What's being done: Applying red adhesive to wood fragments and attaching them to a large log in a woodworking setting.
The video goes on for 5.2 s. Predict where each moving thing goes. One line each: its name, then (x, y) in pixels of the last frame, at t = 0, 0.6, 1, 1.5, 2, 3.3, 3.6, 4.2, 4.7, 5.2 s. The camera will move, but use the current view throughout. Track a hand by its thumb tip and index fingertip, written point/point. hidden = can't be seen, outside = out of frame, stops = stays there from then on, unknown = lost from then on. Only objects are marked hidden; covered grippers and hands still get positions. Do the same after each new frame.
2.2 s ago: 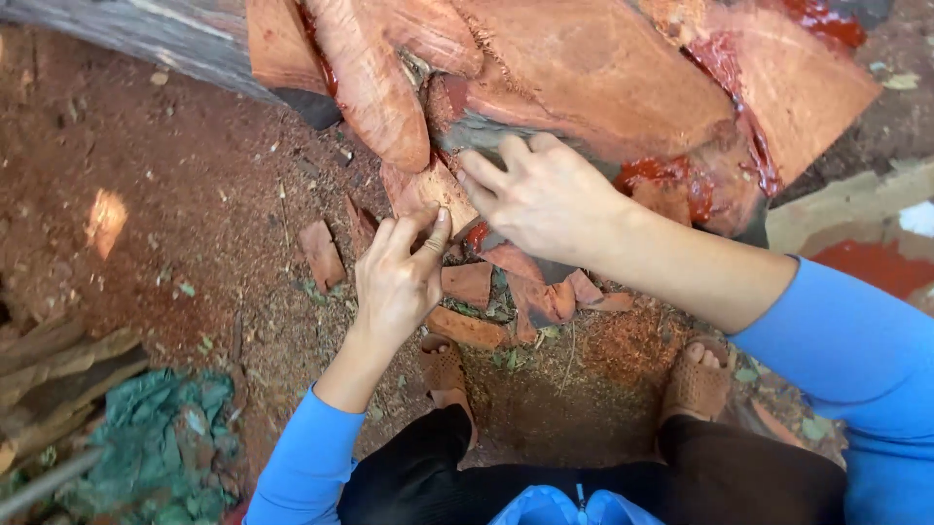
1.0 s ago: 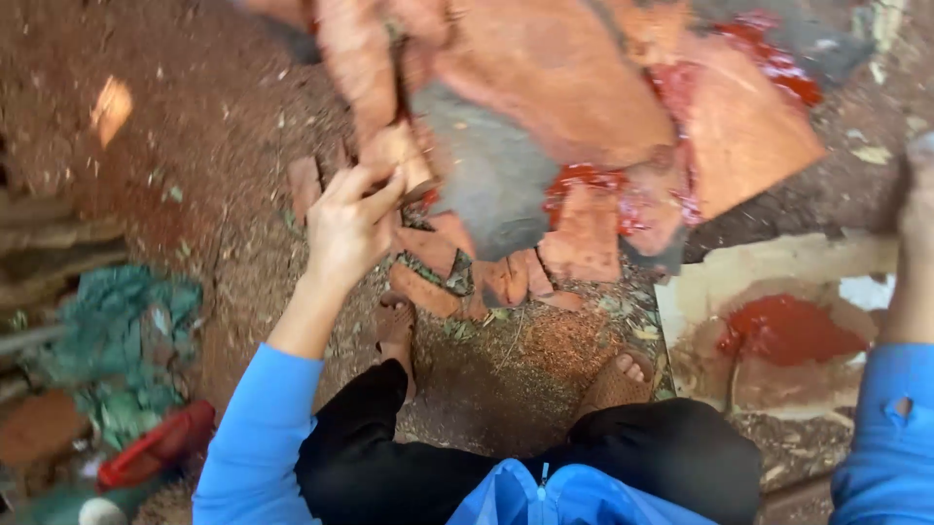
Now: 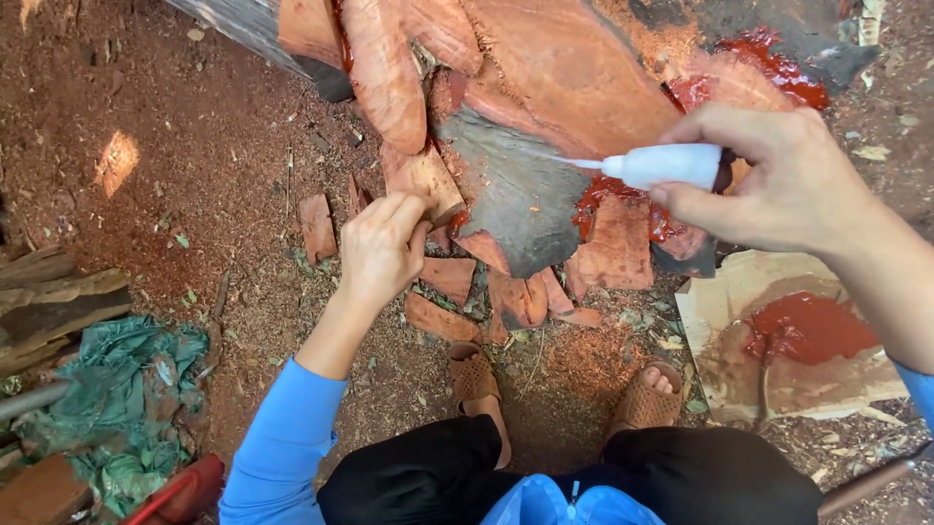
small white glue bottle with thin nozzle: (664, 168) (542, 152) (542, 148) (550, 176) (553, 186) (544, 171) (543, 182) (546, 196) (537, 175) (571, 154)
right hand: (668, 197)/(664, 163) (547, 170)/(569, 162) (547, 167)/(572, 154) (563, 191)/(580, 187) (561, 205)/(582, 194) (559, 188)/(573, 175) (560, 200)/(577, 185) (561, 214)/(576, 195) (545, 193)/(568, 184) (575, 174)/(571, 152)

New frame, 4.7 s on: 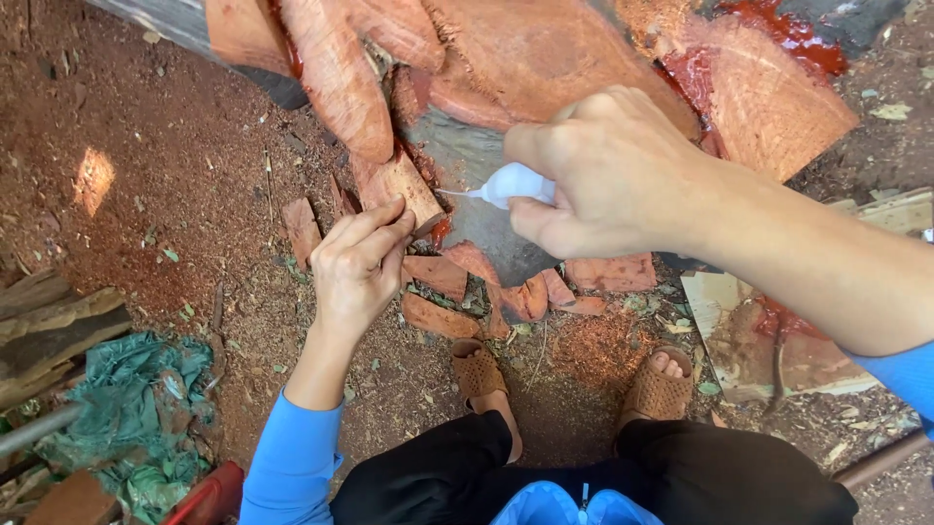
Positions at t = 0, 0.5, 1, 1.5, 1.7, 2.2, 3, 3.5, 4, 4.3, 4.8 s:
small white glue bottle with thin nozzle: (517, 185) (553, 161) outside outside stops
thin wooden applicator stick: (778, 359) (778, 359) (778, 359) (778, 359) (778, 359) (770, 362) (765, 344) (778, 367) (688, 318) (501, 198) (479, 206)
right hand: (528, 204)/(553, 191) (559, 182)/(552, 156) outside outside (833, 356)/(833, 369) (757, 408)/(763, 405) (753, 385)/(758, 378) (784, 392)/(797, 380) (737, 359)/(729, 329) (578, 244)/(555, 221) (534, 237)/(525, 221)

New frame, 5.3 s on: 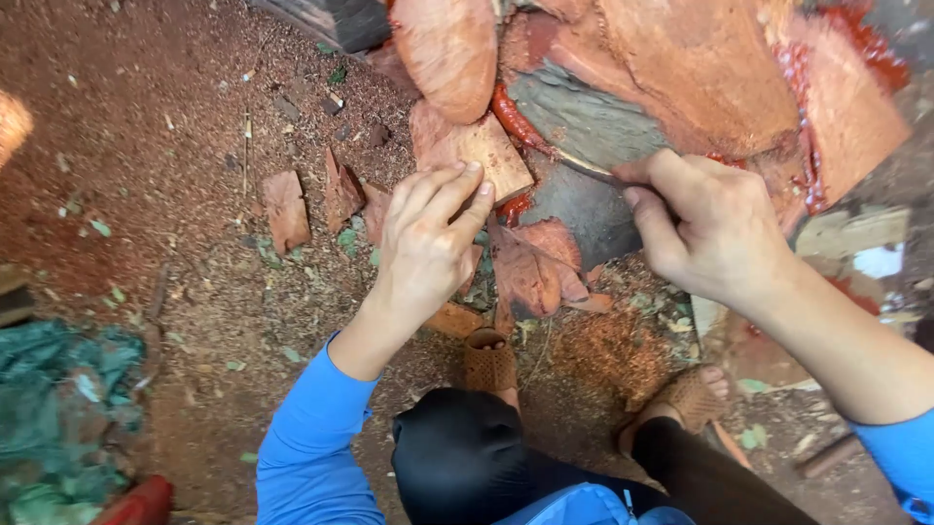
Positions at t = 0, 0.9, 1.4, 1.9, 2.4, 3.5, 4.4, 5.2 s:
thin wooden applicator stick: (575, 162) (543, 165) (549, 188) (504, 206) (543, 212) (559, 184) (614, 198) (862, 315)
left hand: (473, 203)/(487, 185) (485, 203)/(500, 181) (494, 201)/(506, 177) (479, 203)/(499, 183) (472, 205)/(496, 186) (470, 206)/(489, 190) (465, 196)/(497, 173) (467, 198)/(512, 185)
right hand: (643, 193)/(625, 179) (602, 235)/(589, 203) (588, 274)/(581, 246) (543, 290)/(531, 249) (607, 292)/(590, 260) (634, 265)/(610, 227) (658, 287)/(639, 242) (895, 364)/(896, 334)

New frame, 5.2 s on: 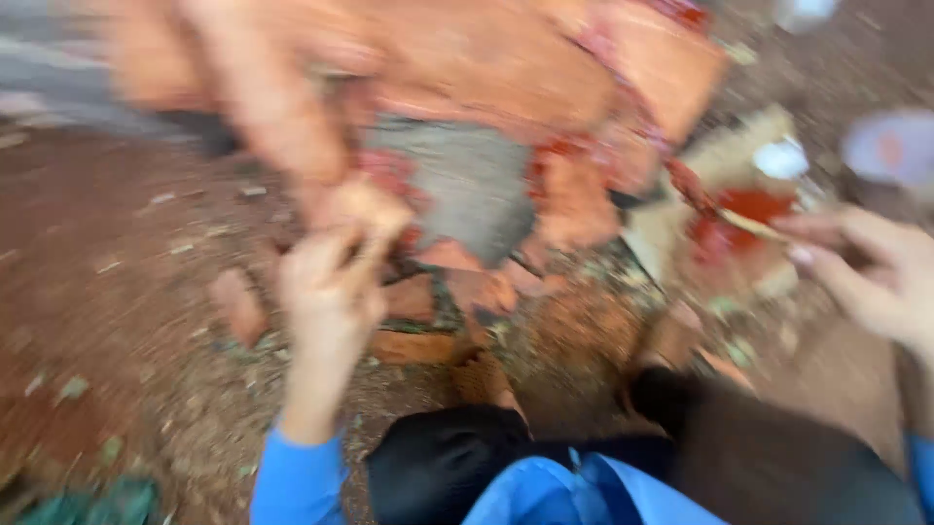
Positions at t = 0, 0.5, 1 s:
thin wooden applicator stick: (741, 222) (773, 250) (754, 272)
left hand: (356, 254)/(390, 227) (361, 251)/(358, 236) (359, 249)/(359, 237)
right hand: (789, 253)/(781, 226) (793, 288)/(777, 283) (763, 299)/(767, 295)

